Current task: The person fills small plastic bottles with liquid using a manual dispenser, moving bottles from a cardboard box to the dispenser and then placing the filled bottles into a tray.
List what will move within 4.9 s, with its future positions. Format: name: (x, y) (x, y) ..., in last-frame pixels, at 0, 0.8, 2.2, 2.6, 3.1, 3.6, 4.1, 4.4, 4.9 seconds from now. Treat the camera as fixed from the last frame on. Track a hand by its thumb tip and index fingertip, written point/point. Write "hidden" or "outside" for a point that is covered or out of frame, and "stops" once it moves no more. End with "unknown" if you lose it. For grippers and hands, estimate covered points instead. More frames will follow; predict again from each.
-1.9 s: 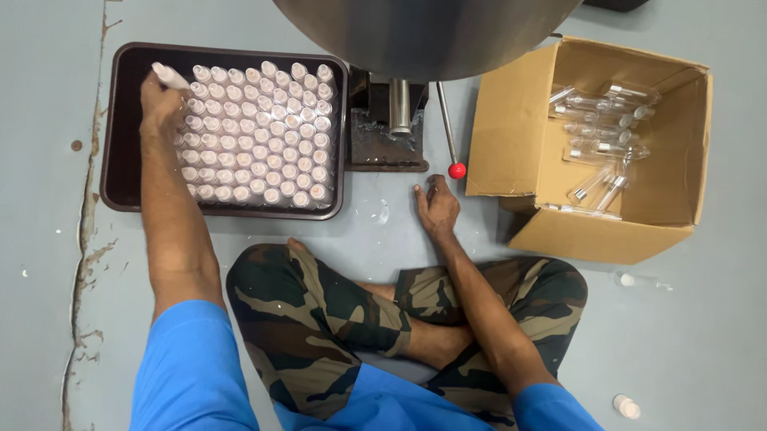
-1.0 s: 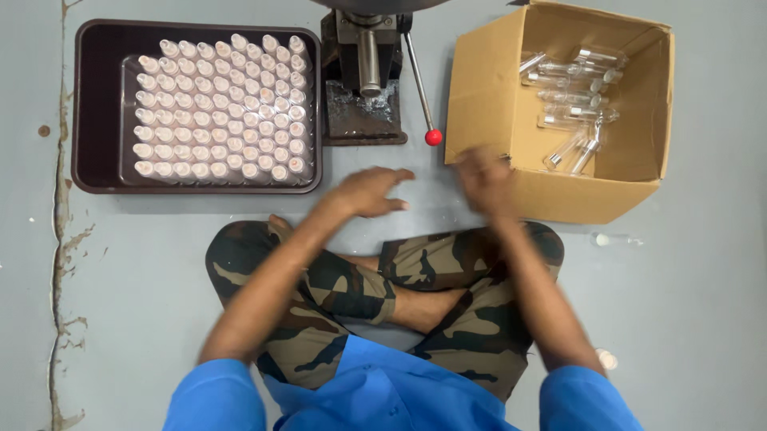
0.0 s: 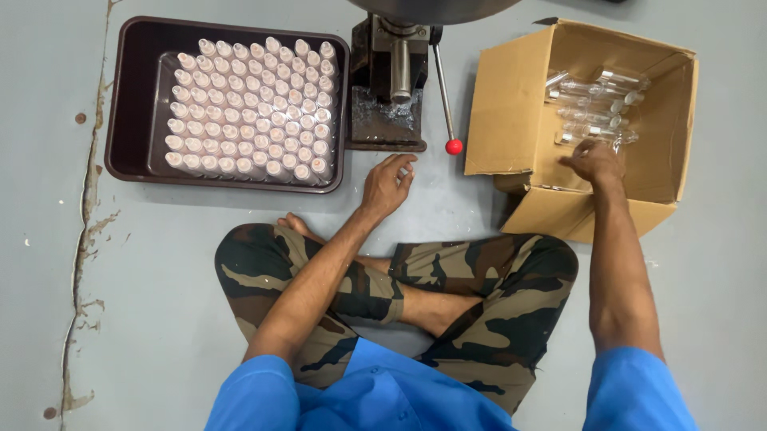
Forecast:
small clear plastic bottle: (576, 159) (391, 139) (388, 119) stops
metal dispenser lever with red knob: (445, 98) (445, 98) (445, 88) (440, 95) (436, 95) (447, 80) (440, 95) (436, 95) (451, 68)
left hand: (412, 174)/(414, 158) (406, 145)/(403, 132) (403, 128)/(391, 103) (403, 132)/(392, 103) (398, 137)/(392, 103) (399, 139)/(392, 102) (399, 144)/(391, 103) (399, 144)/(392, 104) (405, 134)/(395, 104)
right hand: (558, 162)/(575, 161) (408, 177)/(422, 151) (452, 126)/(450, 117) (446, 135)/(444, 134) (445, 133)/(448, 125) (471, 122)/(468, 113) (455, 141)/(451, 132) (451, 139)/(448, 130) (484, 95)/(468, 91)

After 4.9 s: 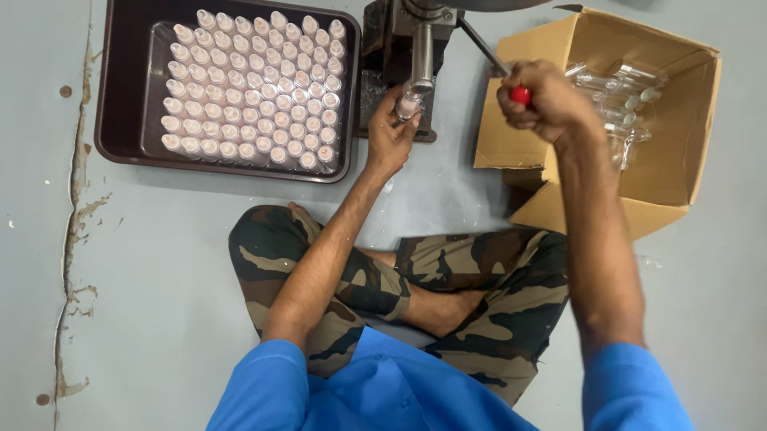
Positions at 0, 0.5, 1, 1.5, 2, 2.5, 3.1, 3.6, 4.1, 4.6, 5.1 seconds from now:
metal dispenser lever with red knob: (487, 51) (461, 82) (458, 79) (478, 62) (459, 81) (470, 77) (465, 77) (462, 84) (462, 82) (500, 37) (469, 78)
right hand: (509, 81)/(491, 75) (468, 130)/(461, 122) (461, 128)/(458, 123) (494, 100)/(490, 101) (463, 128)/(461, 123) (475, 119)/(476, 118) (464, 122)/(463, 125) (464, 129)/(461, 128) (464, 127)/(462, 126) (533, 45)/(506, 61) (475, 127)/(471, 117)

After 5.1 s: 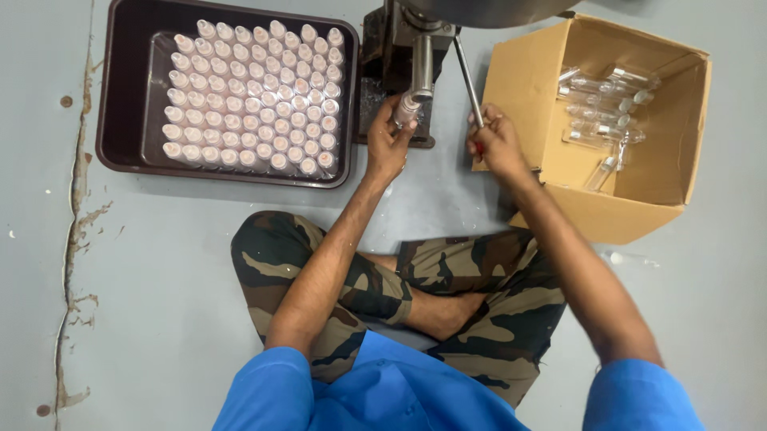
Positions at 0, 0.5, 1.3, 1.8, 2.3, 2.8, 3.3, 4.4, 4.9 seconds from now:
small clear plastic bottle: (406, 110) (407, 110) (408, 110) (408, 111) (409, 112) (409, 112) (405, 115) (145, 11) (199, 33)
left hand: (416, 122)/(406, 96) (416, 122)/(408, 96) (417, 122)/(408, 96) (417, 123)/(410, 98) (418, 123)/(410, 97) (417, 123)/(410, 100) (414, 128)/(407, 103) (162, 20)/(144, 8) (195, 33)/(189, 25)
right hand: (475, 131)/(470, 121) (469, 136)/(464, 125) (468, 136)/(461, 126) (464, 136)/(460, 128) (463, 136)/(460, 128) (464, 136)/(459, 129) (462, 142)/(466, 130) (408, 236)/(414, 233) (407, 241)/(413, 234)

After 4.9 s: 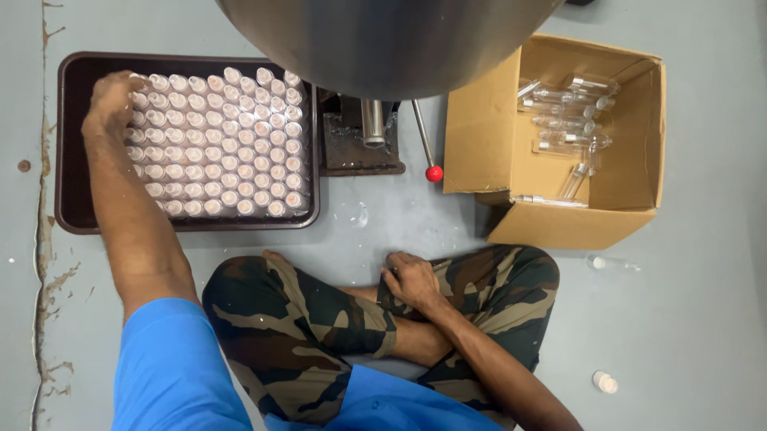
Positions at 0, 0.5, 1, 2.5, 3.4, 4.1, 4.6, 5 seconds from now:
small clear plastic bottle: (140, 84) (123, 84) stops
small clear plastic bottle: hidden hidden hidden (400, 175) (369, 142) stops
metal dispenser lever with red knob: (423, 134) (423, 134) (423, 134) (423, 134) (422, 118) (422, 119) (423, 117) (438, 95)
left hand: (136, 83)/(131, 74) (258, 111)/(242, 83) (363, 168)/(373, 177) (385, 193)/(388, 154) (379, 159)/(363, 128) (377, 161)/(358, 121) stops
right hand: (384, 272)/(390, 264) (457, 219)/(461, 215) (549, 191)/(546, 177) (391, 179)/(406, 161) (427, 154)/(449, 129) (431, 157)/(427, 151) (433, 158)/(430, 143) (467, 122)/(449, 108)

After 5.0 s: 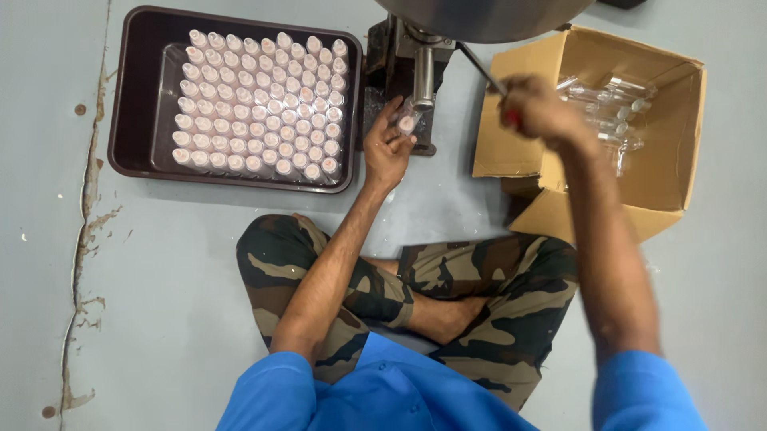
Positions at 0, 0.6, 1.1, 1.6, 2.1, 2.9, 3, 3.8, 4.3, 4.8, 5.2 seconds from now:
metal dispenser lever with red knob: (484, 73) (459, 101) (485, 69) (462, 103) (460, 103) (472, 93) (466, 98) (457, 99) (484, 73) (462, 98) (460, 99)
right hand: (506, 105)/(489, 93) (462, 146)/(462, 132) (517, 94)/(521, 78) (471, 144)/(460, 126) (461, 144)/(457, 131) (484, 133)/(475, 116) (472, 145)/(457, 135) (463, 143)/(458, 142) (505, 111)/(496, 105) (467, 140)/(463, 136) (464, 143)/(461, 138)

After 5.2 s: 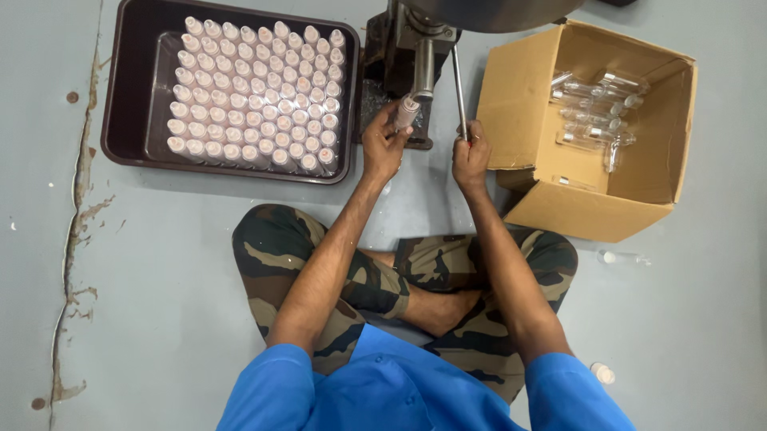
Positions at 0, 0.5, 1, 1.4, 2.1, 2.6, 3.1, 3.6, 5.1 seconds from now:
small clear plastic bottle: (405, 115) (405, 117) (406, 117) (407, 134) (396, 136) (309, 88) (112, 122) (145, 149) (168, 153)
left hand: (410, 130)/(401, 100) (410, 132)/(400, 102) (410, 132)/(400, 103) (414, 145)/(408, 122) (403, 147)/(390, 125) (328, 101)/(291, 69) (130, 131)/(107, 119) (160, 159)/(147, 144) (427, 218)/(438, 164)
right hand: (463, 138)/(459, 133) (461, 139)/(458, 133) (458, 139)/(457, 138) (419, 227)/(423, 214) (405, 250)/(410, 243) (404, 252)/(407, 246) (399, 252)/(404, 247) (399, 253)/(402, 246) (427, 211)/(444, 179)

